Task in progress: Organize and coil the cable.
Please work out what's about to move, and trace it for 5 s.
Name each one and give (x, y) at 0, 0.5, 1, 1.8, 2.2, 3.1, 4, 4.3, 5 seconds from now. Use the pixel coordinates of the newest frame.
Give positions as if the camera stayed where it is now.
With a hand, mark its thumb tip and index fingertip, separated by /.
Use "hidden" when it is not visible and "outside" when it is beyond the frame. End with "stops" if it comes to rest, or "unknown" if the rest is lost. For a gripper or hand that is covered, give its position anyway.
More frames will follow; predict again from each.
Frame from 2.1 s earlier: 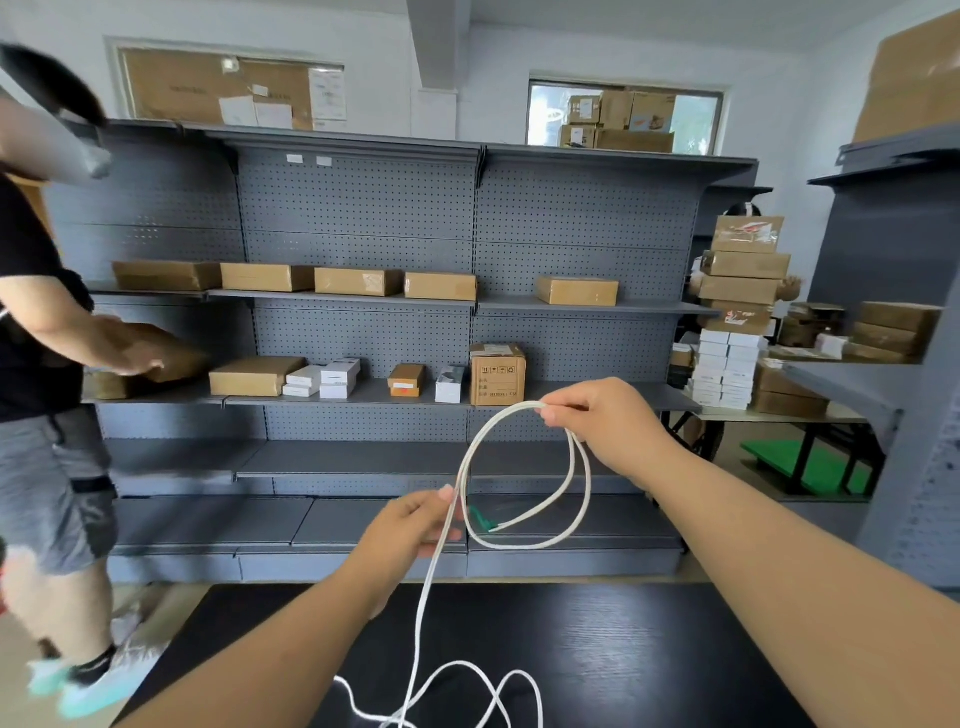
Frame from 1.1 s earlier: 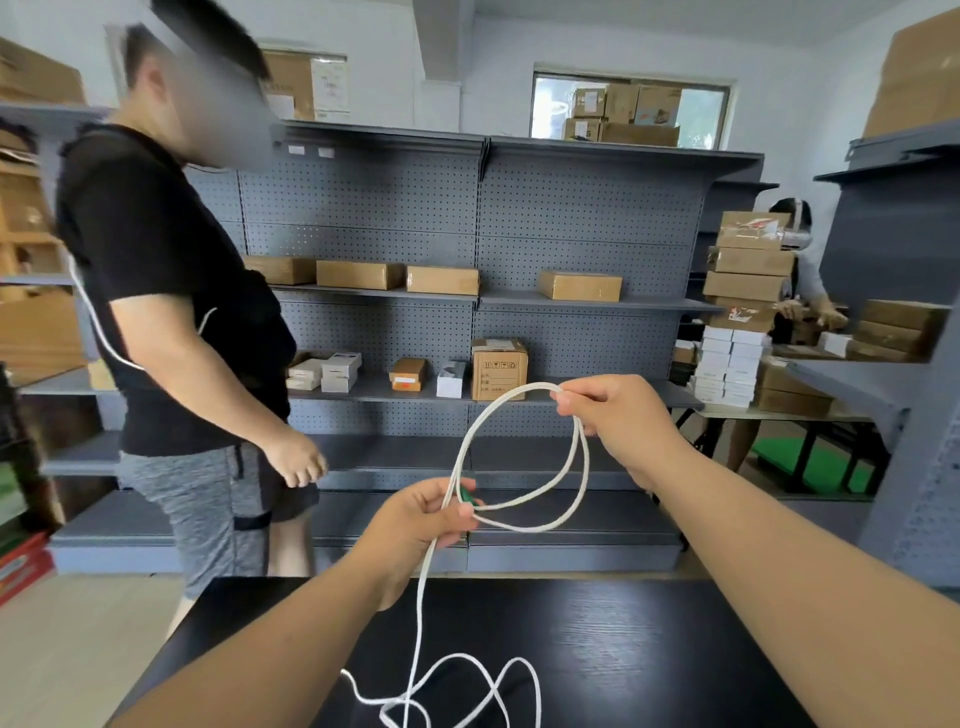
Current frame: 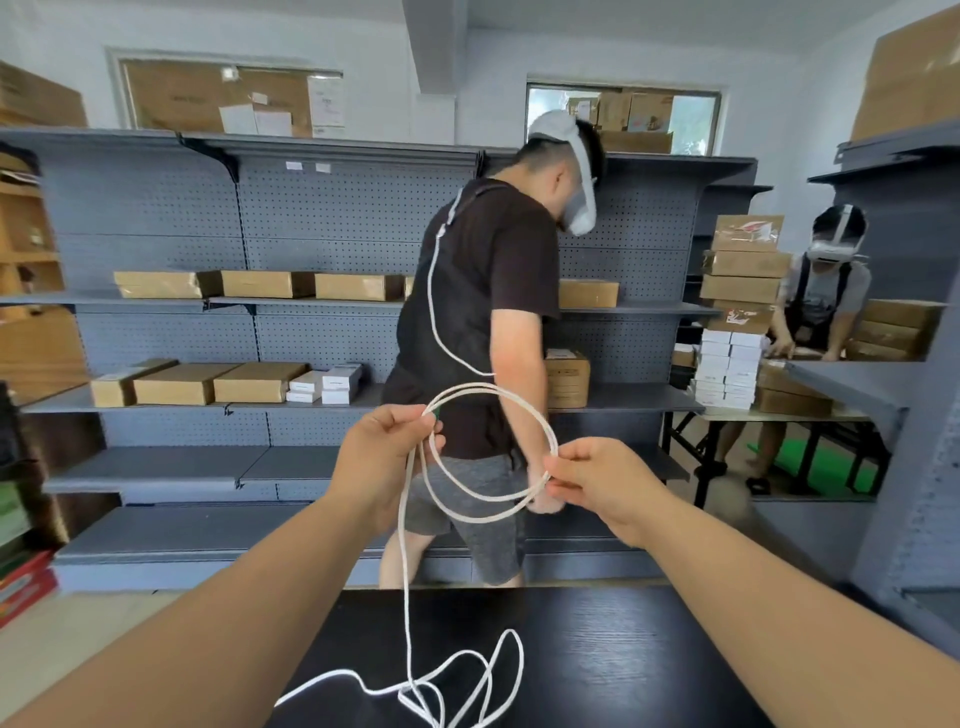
white cable with green connector: (483, 458) (481, 465) (490, 495) (490, 491) (490, 494) (490, 499) (489, 504) (491, 516) (492, 522)
left hand: (430, 418)/(432, 417) (448, 410)/(448, 407) (474, 433)/(472, 428) (474, 434)/(479, 427) (474, 431)/(489, 433) (475, 441)/(488, 424) (490, 439)/(503, 431) (488, 443)/(499, 433) (488, 446)/(494, 443)
right hand: (540, 461)/(537, 469) (535, 456)/(532, 458) (512, 424)/(496, 446) (512, 436)/(503, 438) (514, 428)/(504, 435) (514, 420)/(502, 432) (510, 439)/(498, 434) (507, 436)/(489, 434) (504, 427)/(498, 442)

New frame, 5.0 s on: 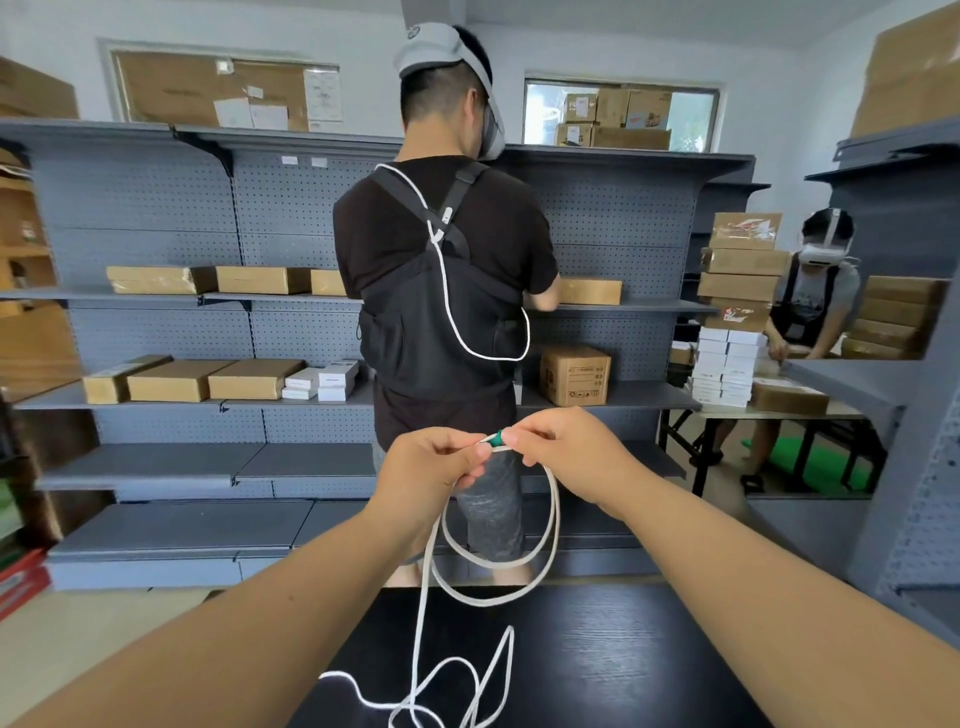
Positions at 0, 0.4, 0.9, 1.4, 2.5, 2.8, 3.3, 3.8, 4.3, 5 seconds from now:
white cable with green connector: (489, 522) (496, 522) (506, 501) (511, 500) (471, 482) (480, 505) (503, 507) (510, 495) (519, 475) (489, 471)
left hand: (485, 445)/(492, 442) (486, 444)/(497, 446) (476, 501)/(470, 473) (461, 486)/(483, 490) (456, 413)/(447, 432) (475, 427)/(456, 451) (470, 442)/(474, 455) (455, 450)/(458, 459) (462, 460)/(485, 463) (450, 416)/(456, 423)
right hand: (502, 426)/(496, 441) (511, 414)/(500, 430) (540, 397)/(539, 427) (552, 395)/(538, 413) (554, 426)/(545, 426) (494, 449)/(492, 451) (507, 449)/(516, 466) (520, 433)/(529, 452) (538, 413)/(561, 442) (539, 441)/(531, 454)

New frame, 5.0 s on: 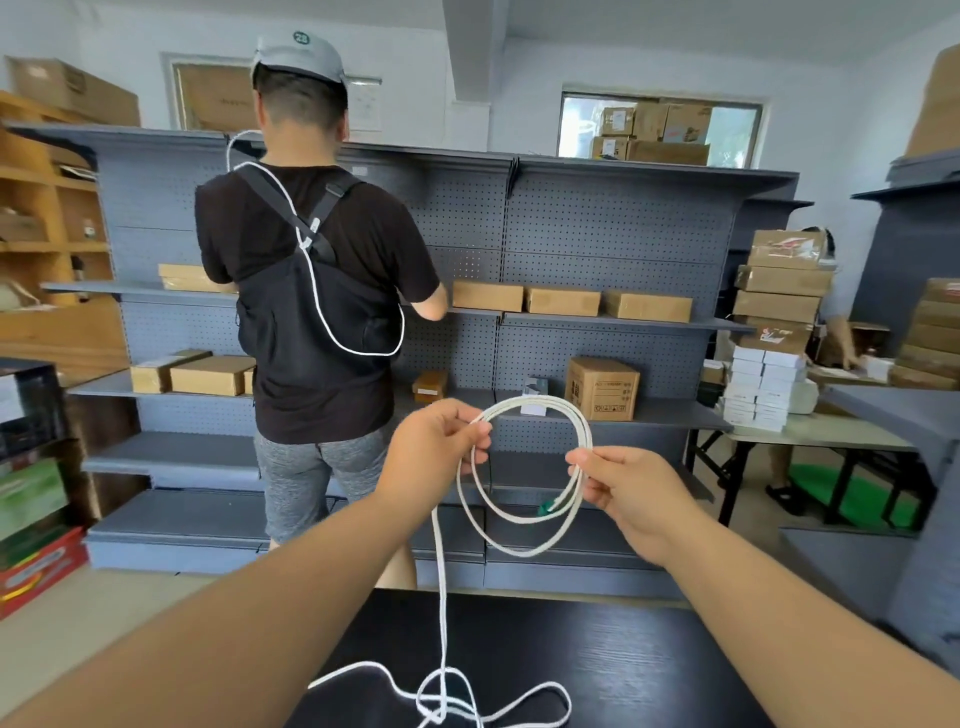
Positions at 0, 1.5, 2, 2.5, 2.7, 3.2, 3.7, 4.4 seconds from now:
white cable with green connector: (519, 480) (515, 502) (533, 487) (537, 480) (535, 471) (539, 465) (527, 453) (526, 457)
left hand: (483, 423)/(489, 430) (502, 432)/(504, 435) (497, 484)/(505, 480) (498, 506)/(502, 486) (501, 497)/(503, 468) (505, 485)/(508, 488) (464, 432)/(475, 454) (457, 412)/(472, 452)
right hand: (570, 454)/(561, 466) (555, 440)/(549, 466) (580, 420)/(571, 448) (587, 413)/(575, 439) (588, 409)/(574, 433) (601, 406)/(581, 427) (598, 424)/(576, 439) (595, 429)/(573, 442)

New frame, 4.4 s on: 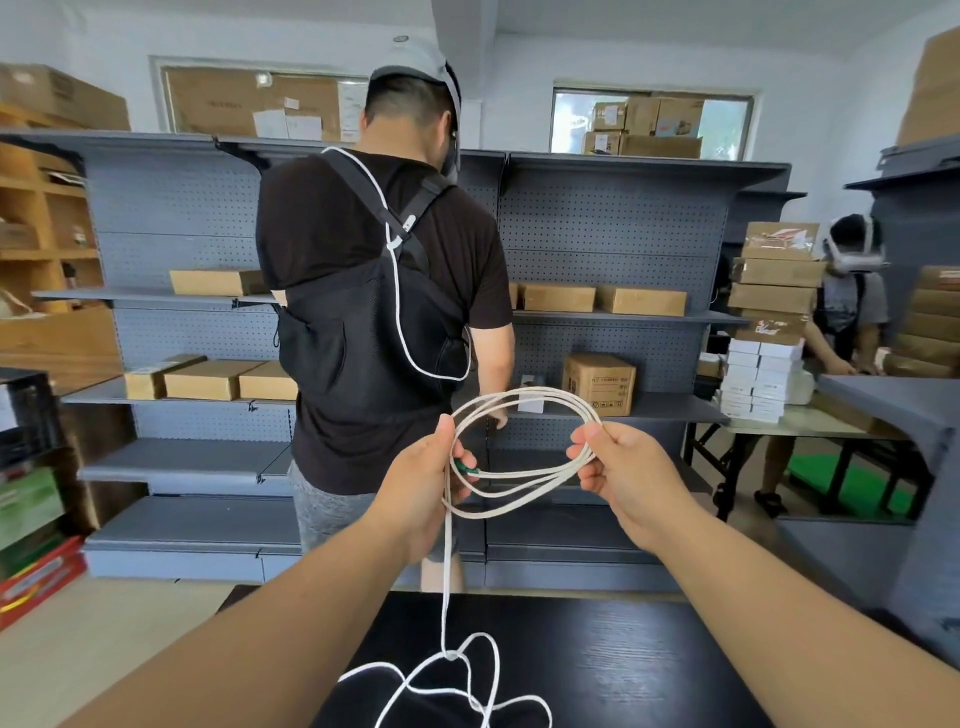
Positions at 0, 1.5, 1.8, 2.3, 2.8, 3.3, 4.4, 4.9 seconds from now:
white cable with green connector: (519, 456) (520, 458) (526, 499) (562, 515) (588, 512) (581, 471) (573, 467) (572, 465)
left hand: (448, 413)/(464, 452) (456, 399)/(468, 422) (492, 422)/(489, 442) (495, 455)/(516, 500) (492, 518)/(501, 524) (501, 469)/(517, 473) (528, 480)/(521, 491) (504, 462)/(519, 458)
right hand: (588, 426)/(566, 439) (571, 439)/(558, 450) (540, 435)/(525, 440) (561, 443)/(554, 464) (589, 433)/(576, 452) (609, 405)/(605, 415) (602, 388)/(583, 406) (607, 387)/(583, 398)

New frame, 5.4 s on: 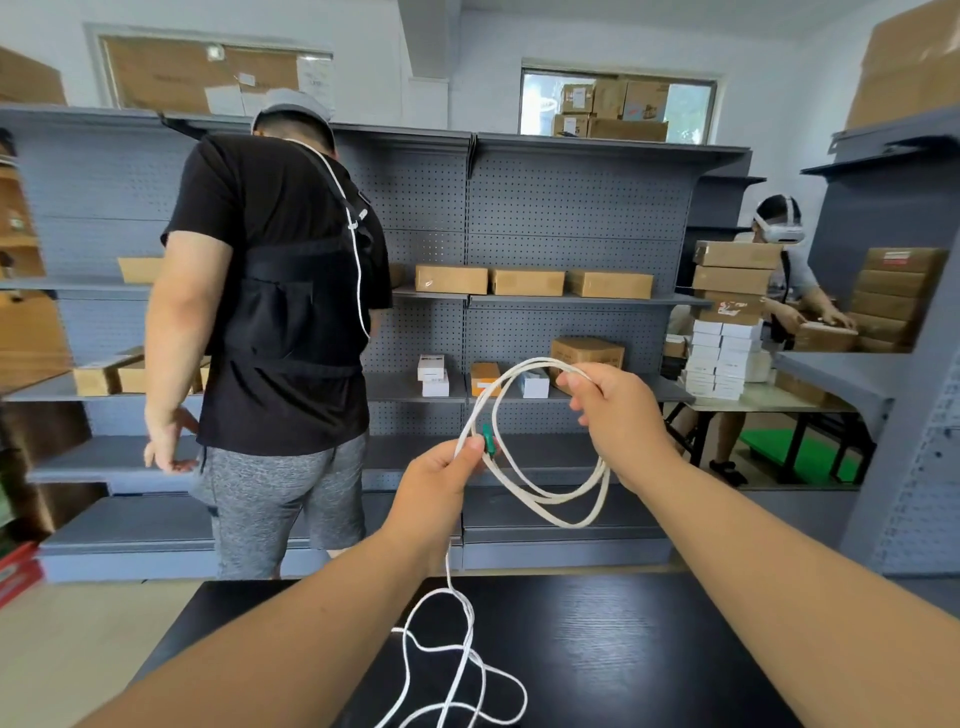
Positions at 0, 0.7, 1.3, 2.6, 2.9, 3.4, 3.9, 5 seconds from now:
white cable with green connector: (540, 446) (537, 453) (530, 462) (508, 520) (510, 519) (531, 476) (526, 443) (511, 455)
left hand: (481, 437)/(507, 451) (476, 461)/(503, 433) (479, 437)/(505, 438) (502, 449)/(503, 475) (510, 454)/(505, 478) (503, 470)/(503, 476) (476, 445)/(489, 459) (473, 392)/(482, 416)
right hand: (575, 368)/(552, 379) (579, 380)/(557, 390) (573, 391)/(551, 399) (513, 434)/(514, 445) (513, 439)/(515, 454) (539, 397)/(543, 420) (554, 375)/(542, 391) (568, 401)/(550, 388)

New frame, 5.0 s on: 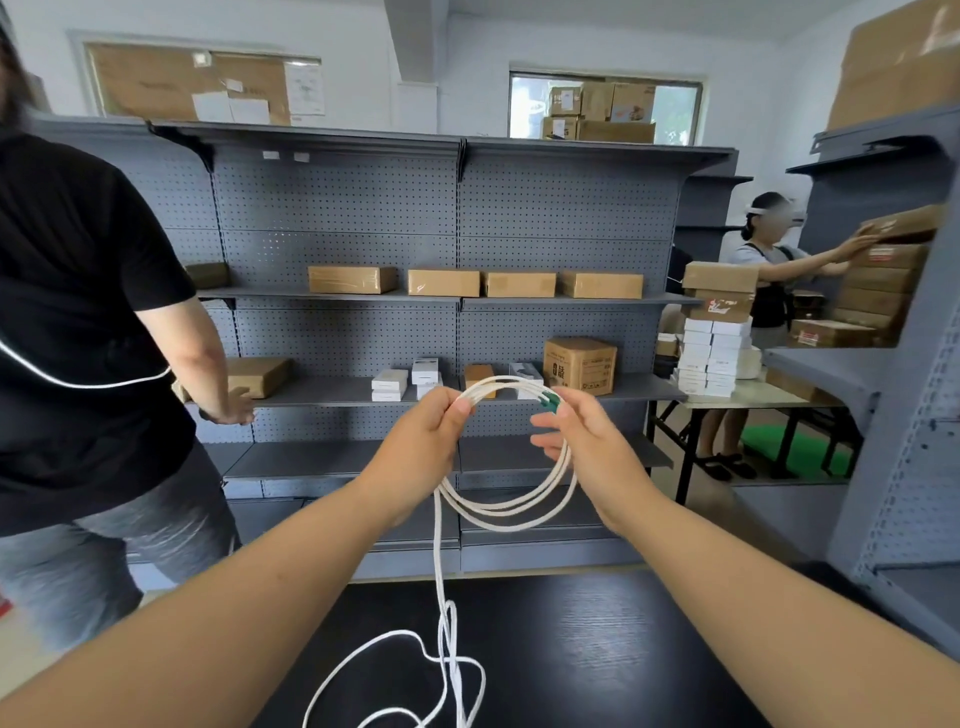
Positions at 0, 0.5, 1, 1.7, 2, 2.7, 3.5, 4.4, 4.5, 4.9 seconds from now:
white cable with green connector: (506, 456) (510, 473) (527, 447) (521, 453) (507, 451) (497, 467) (518, 462) stops
left hand: (467, 395)/(476, 418) (482, 407)/(493, 428) (480, 413)/(499, 411) (461, 411)/(492, 420) (459, 387)/(472, 407) (473, 382)/(474, 395) (484, 451)/(493, 459) (451, 422)/(482, 449) (451, 426)/(486, 447) (461, 420)/(491, 434)
right hand: (561, 402)/(543, 389) (524, 394)/(512, 403) (552, 371)/(531, 373) (586, 372)/(564, 364) (568, 406)/(544, 413) (524, 407)/(512, 401) (549, 383)/(532, 381) (561, 383)/(548, 384) (562, 384)/(547, 383) (571, 392)/(554, 397)

